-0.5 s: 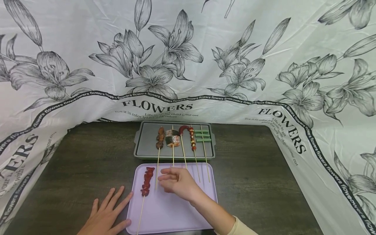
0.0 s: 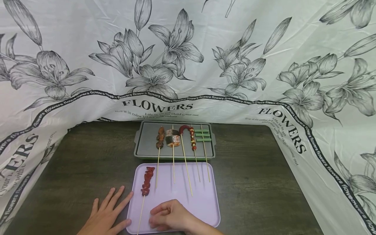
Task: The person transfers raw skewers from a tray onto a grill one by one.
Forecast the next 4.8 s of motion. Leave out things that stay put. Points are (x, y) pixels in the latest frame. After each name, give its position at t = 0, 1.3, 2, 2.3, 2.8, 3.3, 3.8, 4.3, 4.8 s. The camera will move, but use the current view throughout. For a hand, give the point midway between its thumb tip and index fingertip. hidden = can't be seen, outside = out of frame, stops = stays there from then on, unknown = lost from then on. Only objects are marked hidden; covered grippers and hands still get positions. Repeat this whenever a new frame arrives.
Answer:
red meat skewer: (146, 188) (147, 188) (147, 189) (147, 190) (141, 188) (141, 168) (150, 149) (150, 145) (149, 142)
right hand: (148, 218) (138, 220) (140, 232) (140, 232) (138, 233) (137, 213) (142, 184) (141, 175) (140, 171)

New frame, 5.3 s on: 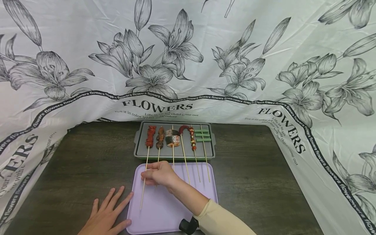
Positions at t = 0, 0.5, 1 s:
right hand: (140, 173) (141, 175) (145, 182)

